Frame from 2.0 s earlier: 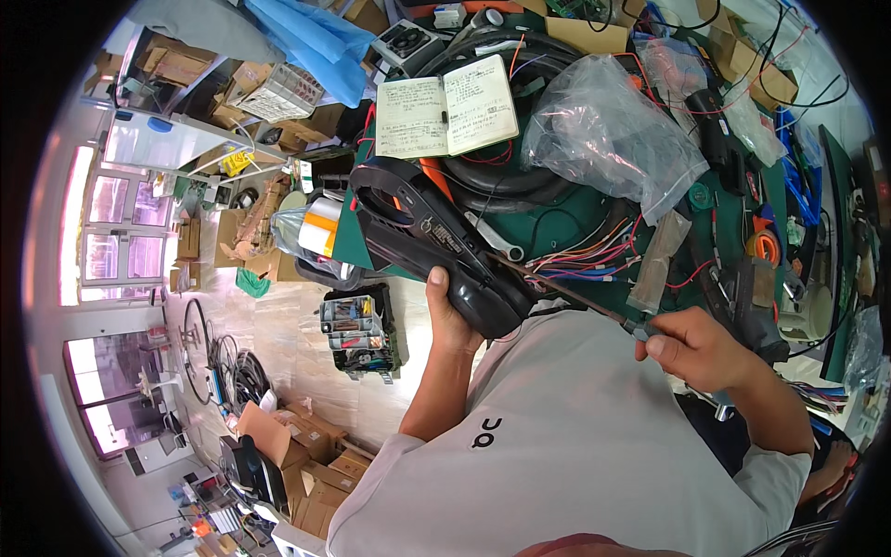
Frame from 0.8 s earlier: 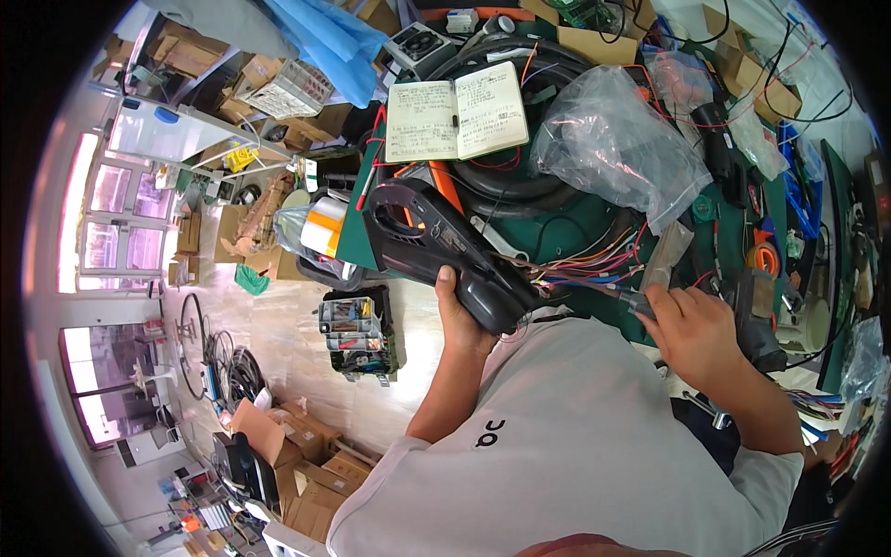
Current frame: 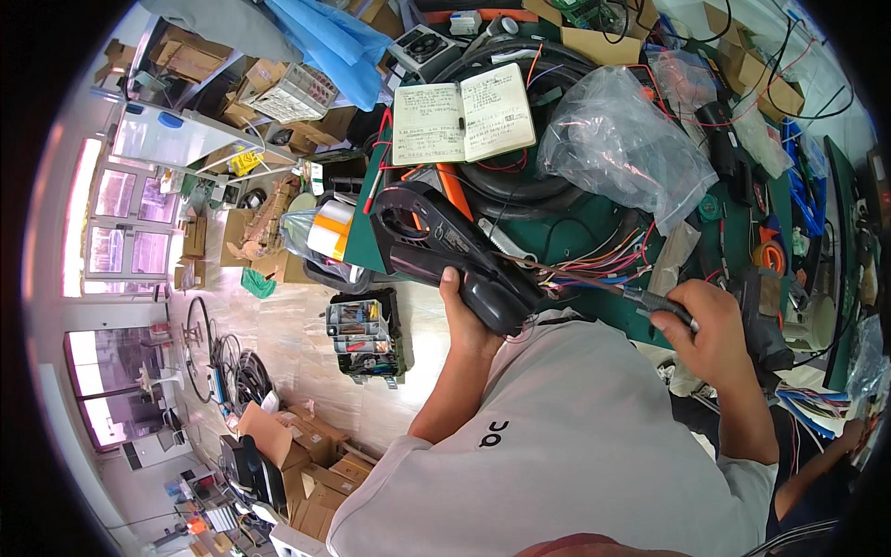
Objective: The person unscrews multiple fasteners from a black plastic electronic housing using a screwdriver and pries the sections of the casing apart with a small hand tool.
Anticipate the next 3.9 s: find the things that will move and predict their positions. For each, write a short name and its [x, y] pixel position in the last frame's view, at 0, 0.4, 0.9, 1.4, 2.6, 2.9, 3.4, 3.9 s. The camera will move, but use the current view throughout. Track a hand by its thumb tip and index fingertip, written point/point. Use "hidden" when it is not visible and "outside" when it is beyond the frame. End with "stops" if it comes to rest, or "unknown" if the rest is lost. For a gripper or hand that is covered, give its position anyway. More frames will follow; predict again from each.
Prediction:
black plastic charging-gun housing: [455, 258] [447, 253] [447, 270] [437, 263] [421, 242] [418, 237] [423, 225] [425, 223]
long screwdriver with gray handle: [599, 285] [596, 265] [600, 269] [594, 261] [553, 233] [552, 233] [559, 222] [561, 219]
left hand: [444, 269]/[484, 252] [434, 267]/[470, 246] [428, 287]/[460, 263] [423, 276]/[455, 255] [409, 251]/[445, 233] [407, 247]/[438, 229] [414, 236]/[449, 222] [418, 234]/[452, 221]
right hand: [655, 319]/[676, 307] [662, 279]/[660, 288] [654, 285]/[673, 264] [657, 279]/[670, 258] [623, 245]/[634, 233] [614, 246]/[630, 239] [626, 220]/[638, 237] [634, 220]/[644, 237]

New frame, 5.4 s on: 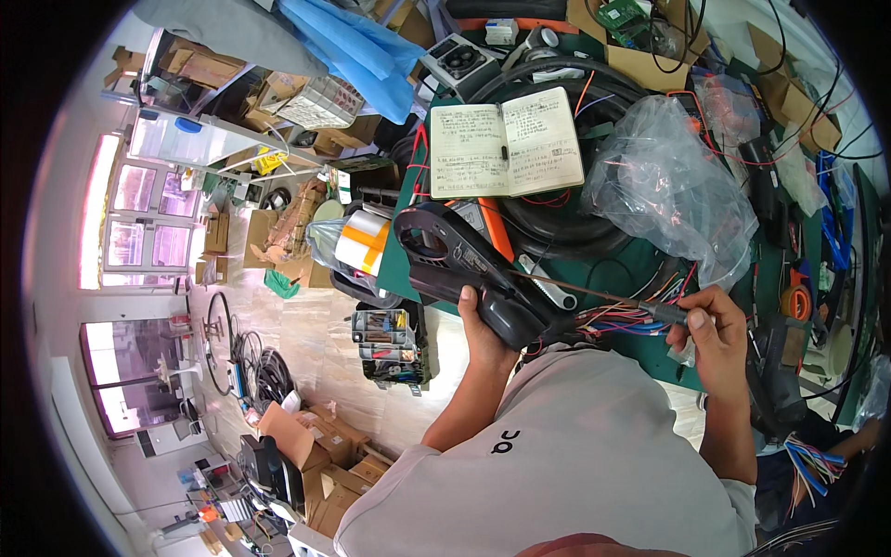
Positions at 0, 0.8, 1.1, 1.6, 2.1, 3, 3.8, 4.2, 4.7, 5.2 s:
black plastic charging-gun housing: [472, 272] [471, 266] [474, 265] [474, 264] [479, 263] [530, 280] [538, 297] [536, 293] [525, 290] [523, 288]
long screwdriver with gray handle: [613, 297] [611, 291] [613, 292] [613, 291] [622, 293] [687, 330] [702, 349] [697, 343] [686, 332] [677, 326]
left hand: [463, 287]/[500, 271] [461, 282]/[495, 263] [463, 281]/[500, 264] [464, 278]/[498, 262] [467, 276]/[500, 260] [520, 290]/[550, 271] [527, 309]/[559, 284] [525, 308]/[556, 283] [515, 303]/[547, 279] [512, 303]/[539, 279]
right hand: [695, 307]/[683, 312] [690, 306]/[687, 316] [677, 319]/[693, 315] [683, 314]/[690, 312] [693, 319]/[701, 307] [740, 361]/[745, 345] [758, 370]/[753, 362] [752, 372]/[752, 357] [741, 364]/[746, 347] [731, 355]/[740, 345]

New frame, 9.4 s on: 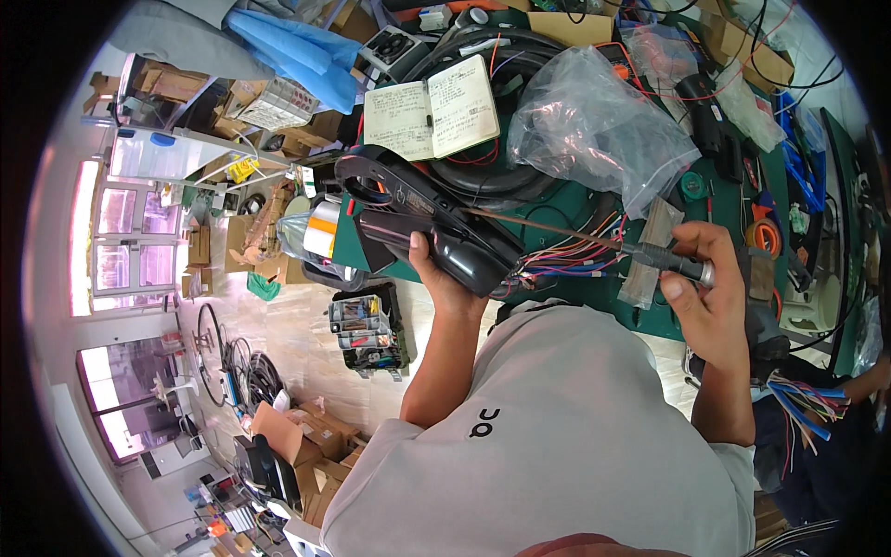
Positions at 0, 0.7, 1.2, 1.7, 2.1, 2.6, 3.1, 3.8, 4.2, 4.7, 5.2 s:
black plastic charging-gun housing: [430, 223] [427, 222] [428, 221] [434, 220] [449, 214] [439, 216] [441, 216] [443, 215] [461, 203] [507, 170] [575, 149]
long screwdriver with gray handle: [596, 240] [591, 237] [591, 236] [595, 240] [608, 236] [600, 241] [598, 241] [603, 240] [623, 243] [666, 267] [693, 287]
left hand: [411, 234]/[450, 203] [411, 236]/[447, 205] [411, 234]/[449, 204] [416, 232]/[456, 206] [432, 224]/[472, 204] [421, 230]/[459, 199] unknown
right hand: [677, 264]/[681, 252] [660, 269]/[679, 258] [663, 267]/[680, 260] [669, 270]/[683, 261] [673, 269]/[693, 257] [674, 269]/[692, 261] [669, 277]/[687, 265] [670, 276]/[687, 267] [692, 269]/[701, 281] [713, 308]/[712, 322] [709, 354]/[725, 357]

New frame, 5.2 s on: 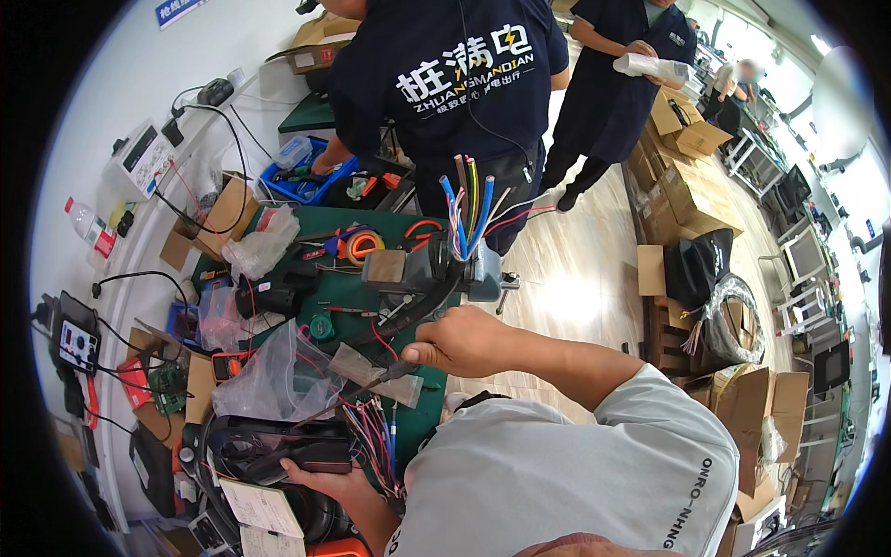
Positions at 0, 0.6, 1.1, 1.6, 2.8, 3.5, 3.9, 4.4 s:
black plastic charging-gun housing: [283, 450] [276, 459] [290, 509] outside [317, 545] [316, 550] stops
long screwdriver with gray handle: [359, 391] [339, 390] [323, 426] [319, 466] [317, 470] [330, 458] stops
left hand: [279, 461]/[286, 434] [275, 470]/[277, 439] [291, 523]/[288, 492] outside/[308, 543] outside/[309, 530] outside/[304, 533] stops
right hand: [415, 367]/[425, 339] [383, 368]/[381, 343] [351, 387]/[355, 365] [330, 422]/[326, 404] [323, 434]/[325, 407] [357, 414]/[343, 396] [345, 414]/[345, 390] [348, 414]/[343, 397]

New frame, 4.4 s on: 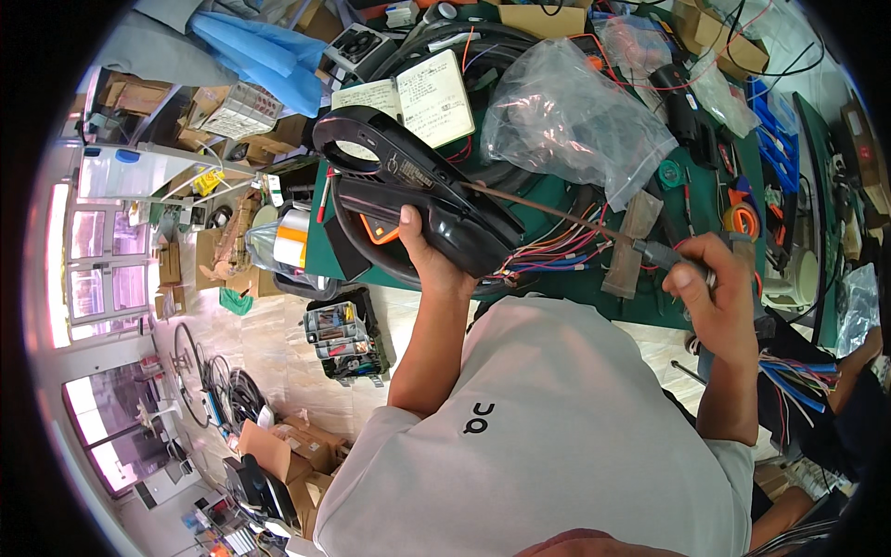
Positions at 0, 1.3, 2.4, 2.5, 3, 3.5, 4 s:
black plastic charging-gun housing: [419, 192] [419, 194] [423, 188] [423, 188] [407, 185] [396, 189] [404, 176]
long screwdriver with gray handle: [596, 227] [597, 224] [600, 219] [603, 219] [653, 217] [620, 222] [617, 194]
left hand: [402, 208]/[436, 172] [400, 209]/[436, 173] [401, 203]/[441, 171] [401, 203]/[441, 172] [377, 199]/[431, 161] [351, 192]/[406, 150] [353, 184]/[420, 143]
right hand: [674, 272]/[679, 256] [681, 259]/[693, 244] [680, 263]/[694, 238] [683, 264]/[696, 239] [773, 316]/[780, 280] [684, 253]/[681, 251] [707, 252]/[701, 244]

